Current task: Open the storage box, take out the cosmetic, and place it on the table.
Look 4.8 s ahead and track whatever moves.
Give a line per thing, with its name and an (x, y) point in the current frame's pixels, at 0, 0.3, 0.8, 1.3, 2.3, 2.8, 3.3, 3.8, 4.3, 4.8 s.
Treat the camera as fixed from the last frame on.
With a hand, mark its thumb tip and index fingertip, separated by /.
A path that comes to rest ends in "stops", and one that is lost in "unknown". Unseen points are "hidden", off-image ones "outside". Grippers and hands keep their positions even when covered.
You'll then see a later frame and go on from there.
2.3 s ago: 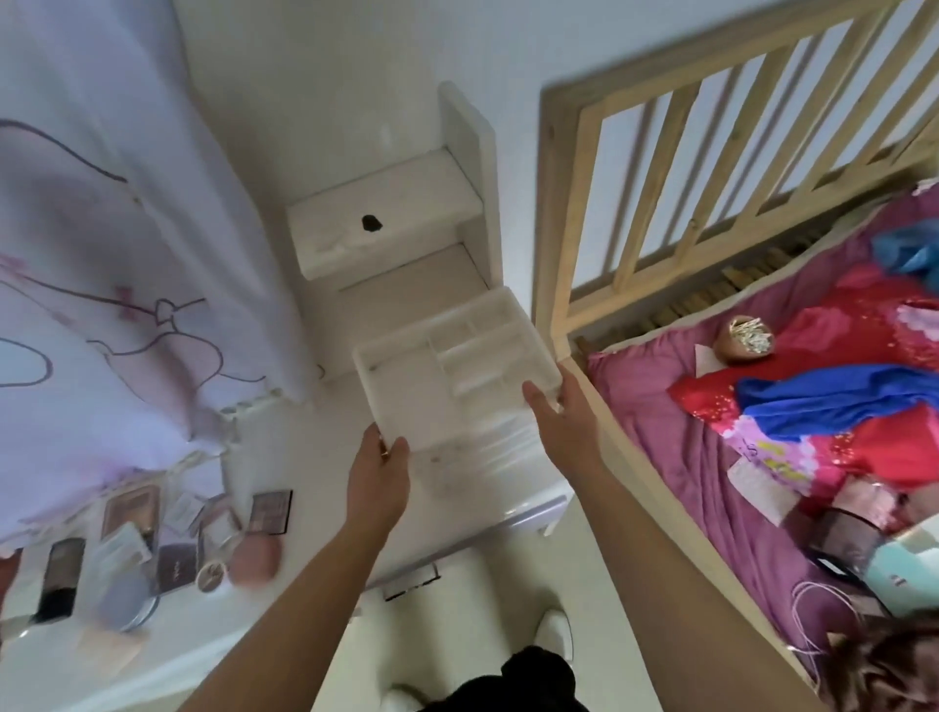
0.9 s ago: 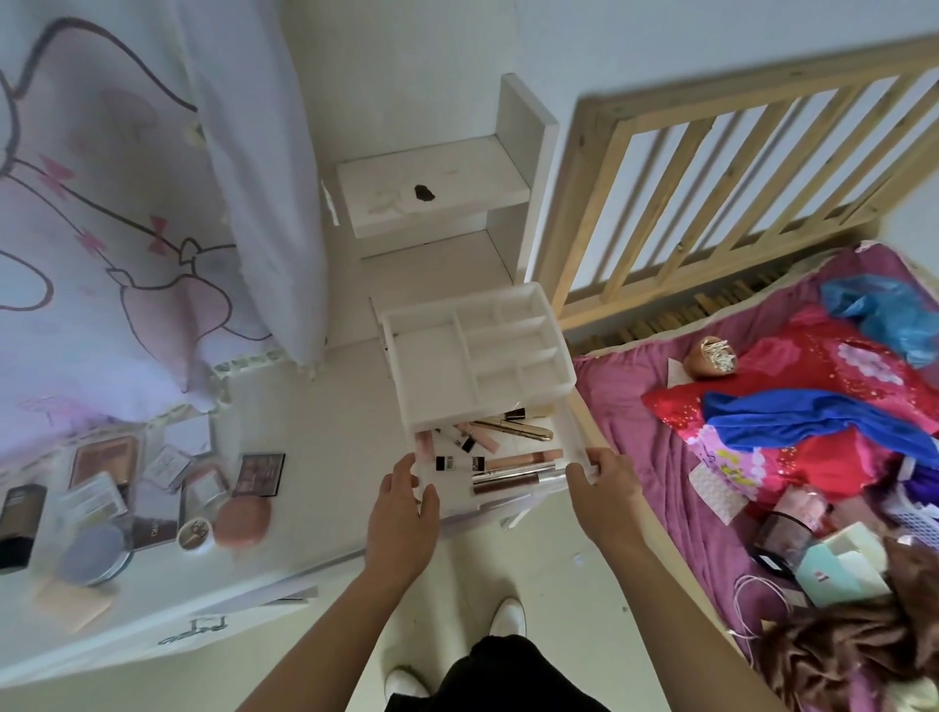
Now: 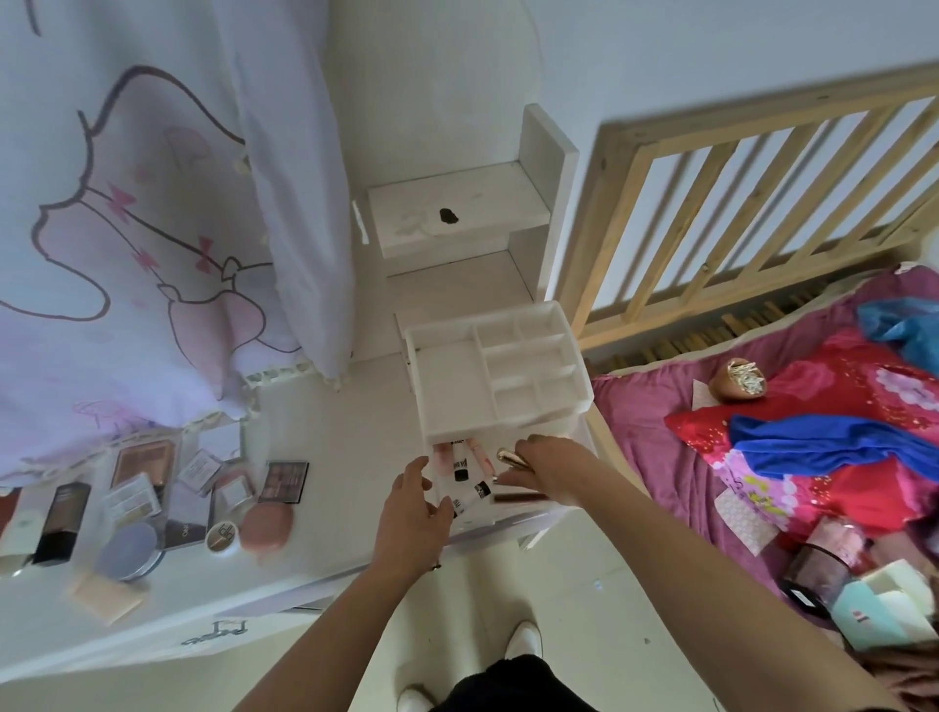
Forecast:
translucent top drawer: (499, 482) (519, 468) stops
gold mascara tube: (512, 458) (540, 448) (604, 417) (617, 385) (362, 445) (293, 431) stops
beige concealer with black cap: hidden hidden hidden (578, 444) (358, 486) (324, 449) stops
small black and white bottle: (461, 462) (472, 453) (490, 438) (506, 424) (253, 438) (280, 432) stops
pale pink patterned tube: (481, 458) hidden hidden hidden (286, 471) (312, 396) stops
left hand: (446, 496)/(425, 455) (466, 511)/(478, 470) (462, 483)/(492, 459) (509, 431)/(509, 424) (269, 445)/(268, 452) (255, 421)/(258, 413) (393, 452)/(395, 435) (414, 490)/(420, 472) (423, 470)/(422, 458) (473, 506)/(456, 509)
right hand: (498, 476)/(529, 468) (522, 454)/(541, 448) (580, 408)/(594, 431) (592, 373)/(592, 404) (349, 456)/(353, 456) (338, 416)/(349, 410) (494, 471)/(490, 465) (471, 451)/(491, 422) (480, 482)/(475, 485) (505, 489)/(534, 463)

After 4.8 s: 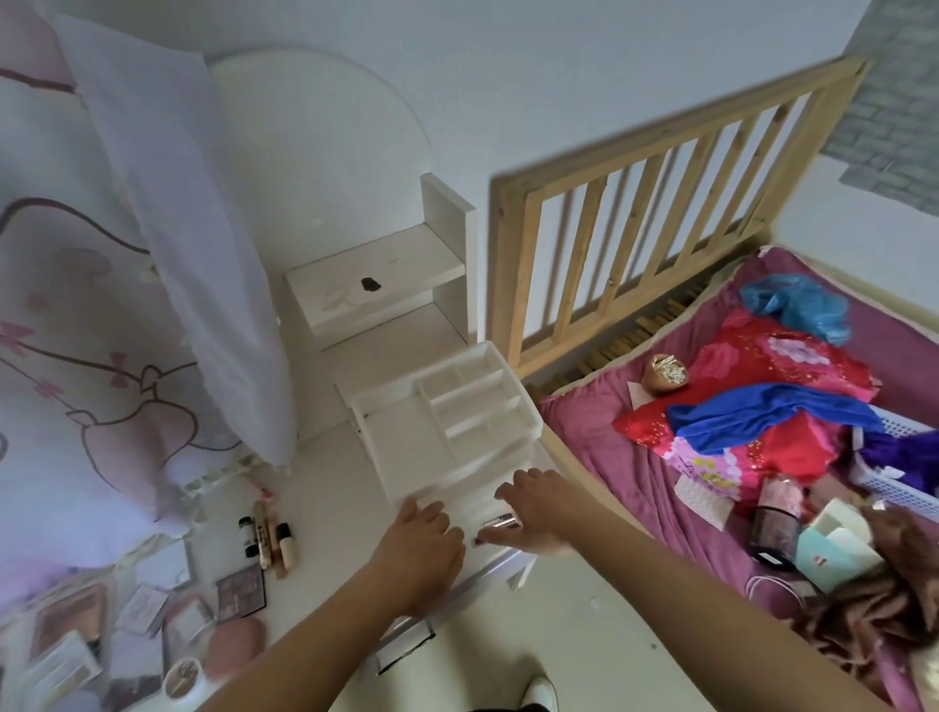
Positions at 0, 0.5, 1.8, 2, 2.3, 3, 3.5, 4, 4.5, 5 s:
translucent top drawer: (484, 506) (484, 506) (484, 506) (484, 506) (484, 506) (483, 515) (479, 509) (477, 477) stops
small white bottle with black ends: hidden hidden (353, 600) (334, 573) (370, 612) (370, 612) (370, 612) (370, 612) hidden hidden
pink lip gloss tube: hidden hidden (248, 623) (253, 584) (258, 575) (268, 554) stops
silver cosmetic pen: (499, 523) (500, 534) (352, 551) (338, 563) (322, 528) stops
brown cosmetic pen with silver cap: hidden hidden (347, 561) (344, 532) (298, 521) stops
left hand: (454, 560)/(438, 567) (455, 545)/(433, 555) (235, 598)/(222, 605) (225, 566)/(226, 570) (225, 548)/(217, 557) (402, 513)/(390, 503) (405, 514)/(393, 495) (402, 557)/(386, 529) (416, 562)/(397, 543) (428, 513)/(415, 505)
right hand: (481, 533)/(504, 499) (483, 544)/(516, 518) (318, 539)/(320, 571) (327, 524)/(323, 551) (311, 503)/(313, 510) (512, 532)/(508, 539) (514, 502)/(516, 511) (502, 522)/(496, 522) (496, 502)/(489, 491) (483, 497)/(473, 487)

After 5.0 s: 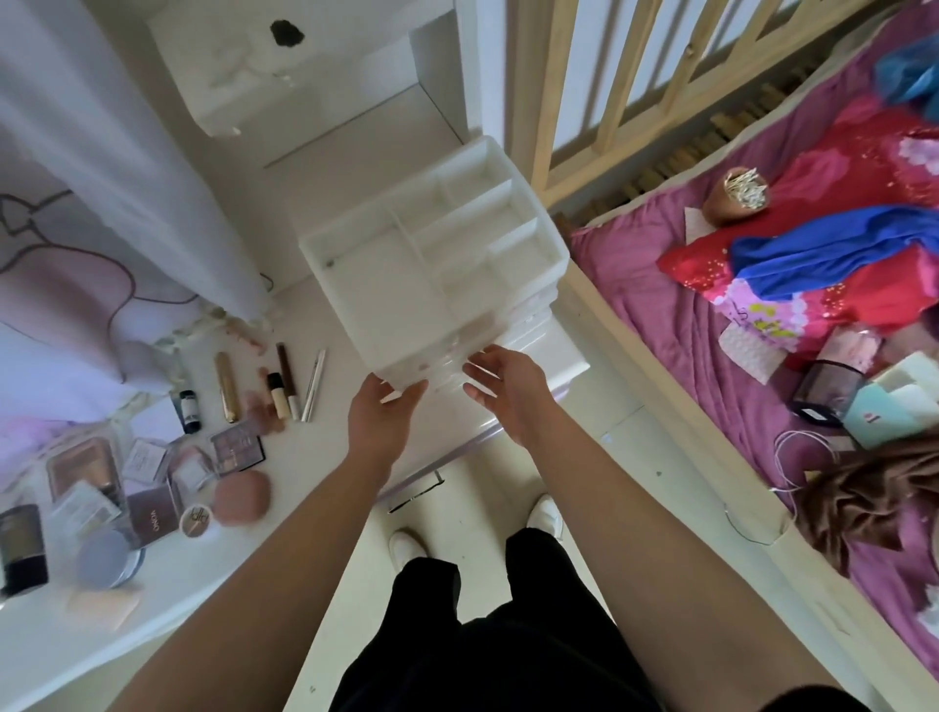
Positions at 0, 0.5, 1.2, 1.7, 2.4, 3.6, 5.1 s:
translucent middle drawer: (478, 355) (497, 384) stops
red and black makeup pencils: hidden hidden (498, 430) (498, 430) (510, 431) (367, 431) (234, 383)
black eyeliner pen: hidden hidden (527, 384) (527, 384) (518, 419) (474, 362) (311, 402)
thin black makeup pencil: hidden (497, 380) (497, 380) (497, 380) (510, 416) (461, 360) (350, 381)
left hand: (421, 380)/(407, 370) (443, 370)/(416, 360) (421, 426)/(399, 401) (490, 494)/(461, 427) (497, 444)/(479, 420) (364, 472)/(344, 511) (317, 411)/(308, 397)
right hand: (489, 360)/(477, 348) (520, 403)/(511, 410) (520, 449)/(512, 447) (547, 449)/(512, 376) (537, 421)/(531, 400) (463, 369)/(510, 378) (426, 402)/(436, 425)

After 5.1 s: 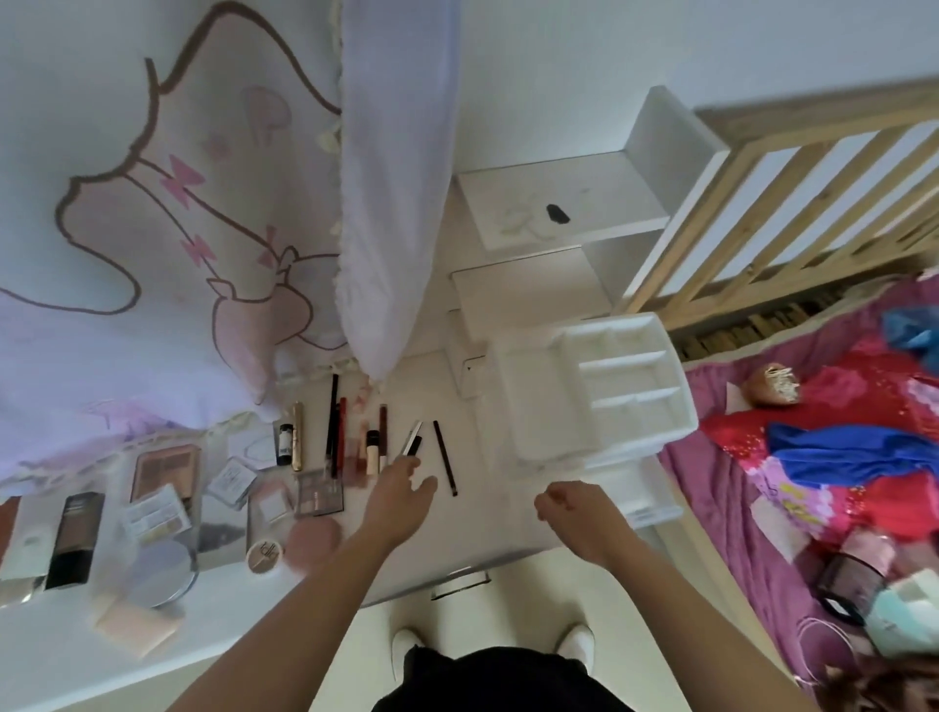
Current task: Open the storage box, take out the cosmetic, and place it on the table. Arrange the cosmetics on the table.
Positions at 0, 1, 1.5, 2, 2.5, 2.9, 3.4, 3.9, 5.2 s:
translucent middle drawer: (599, 496) (587, 504) (592, 480) (609, 474) (609, 474) (609, 474) (609, 474) (609, 474) hidden
translucent bottom drawer: hidden hidden hidden (585, 491) (589, 514) (588, 484) (601, 485) (601, 485) hidden
left hand: (433, 480)/(419, 464) (507, 485)/(501, 491) (516, 504)/(504, 482) (525, 513)/(505, 490) (531, 569)/(512, 560) (541, 506)/(536, 485) (515, 517)/(484, 482) (405, 581)/(345, 533) (341, 490)/(338, 484)
right hand: (543, 500)/(546, 523) (597, 483)/(620, 495) (613, 499)/(630, 479) (623, 495)/(630, 461) (644, 546)/(649, 523) (614, 476)/(637, 461) (594, 493)/(586, 485) (485, 526)/(474, 509) (375, 466)/(367, 445)

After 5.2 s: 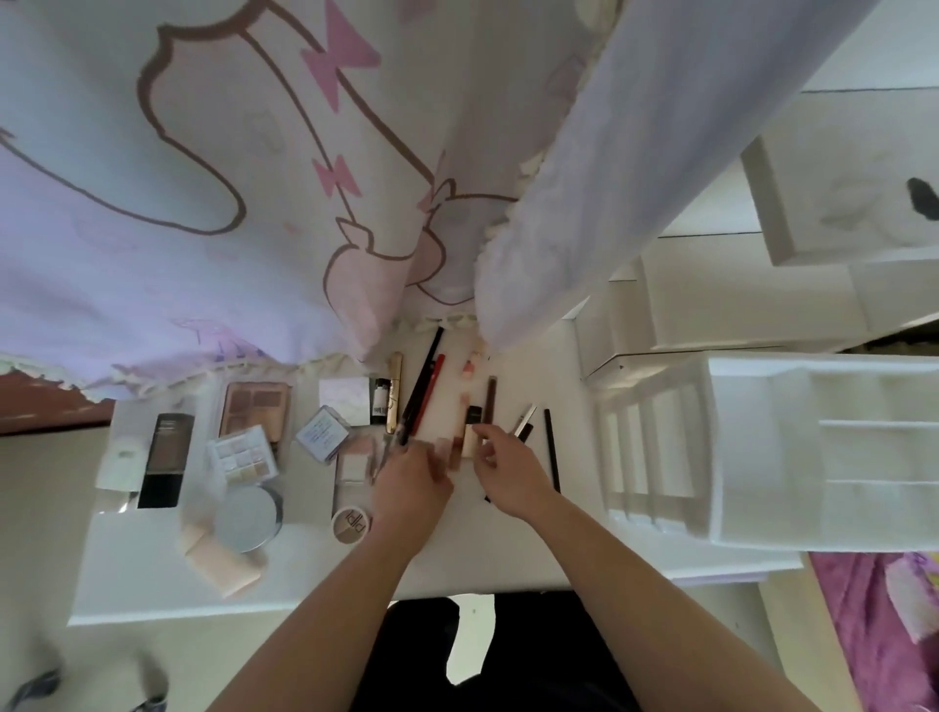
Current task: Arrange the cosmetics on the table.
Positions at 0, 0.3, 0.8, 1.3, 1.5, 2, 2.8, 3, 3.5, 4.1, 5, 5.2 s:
pink lip gloss tube: (442, 452) (437, 467) (406, 454) (439, 456) (455, 449) (447, 425) (448, 442) (436, 438) (445, 443) (507, 446) (544, 376) (570, 387)
left hand: (438, 475)/(434, 464) (431, 490)/(420, 469) (384, 466)/(393, 448) (428, 442)/(445, 450) (443, 438)/(461, 448) (415, 411)/(429, 402) (407, 419)/(427, 414) (411, 429)/(438, 445) (408, 437)/(437, 445) (485, 470)/(490, 435) (563, 372)/(533, 382) (537, 403)/(519, 395)
right hand: (479, 455)/(470, 424) (488, 474)/(476, 431) (445, 430)/(425, 449) (462, 454)/(437, 466) (491, 443)/(452, 450) (446, 455)/(471, 428) (484, 449)/(455, 426) (464, 470)/(441, 446) (480, 478)/(473, 454) (554, 421)/(526, 443) (554, 463)/(574, 462) (556, 464)/(569, 468)

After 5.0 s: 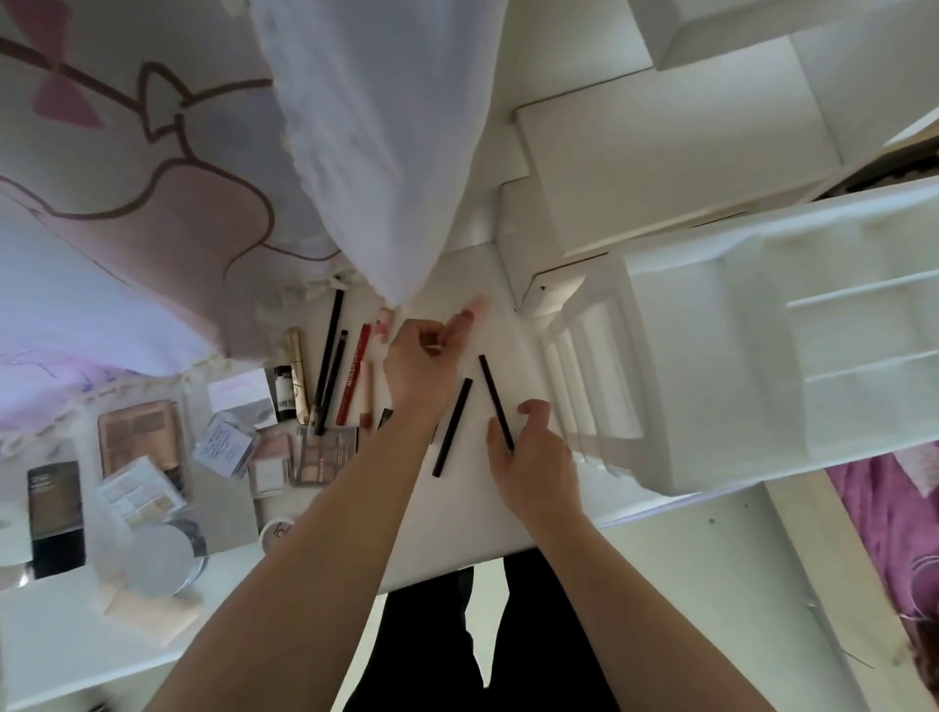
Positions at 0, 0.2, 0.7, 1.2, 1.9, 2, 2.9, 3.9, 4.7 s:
pink lip gloss tube: (464, 319) (502, 324) stops
silver cosmetic pen: hidden hidden (383, 449) (299, 548) (264, 569) (235, 586) hidden (463, 333) (475, 326)
thin black makeup pencil: (496, 401) (496, 401) (496, 401) (496, 401) (496, 401) (496, 401) (496, 401) (496, 401) (472, 389)
left hand: (477, 310)/(451, 330) (461, 353)/(442, 347) (395, 444)/(397, 425) (318, 498)/(334, 494) (286, 485)/(311, 475) (250, 473)/(279, 464) outside (372, 496)/(351, 437) (386, 478)/(364, 466)
right hand: (495, 417)/(522, 409) (499, 417)/(517, 417) (479, 446)/(495, 441) (392, 498)/(378, 502) (361, 519)/(350, 541) (324, 549)/(355, 504) (189, 636)/(158, 602) (483, 385)/(474, 394) (463, 441)/(458, 413)

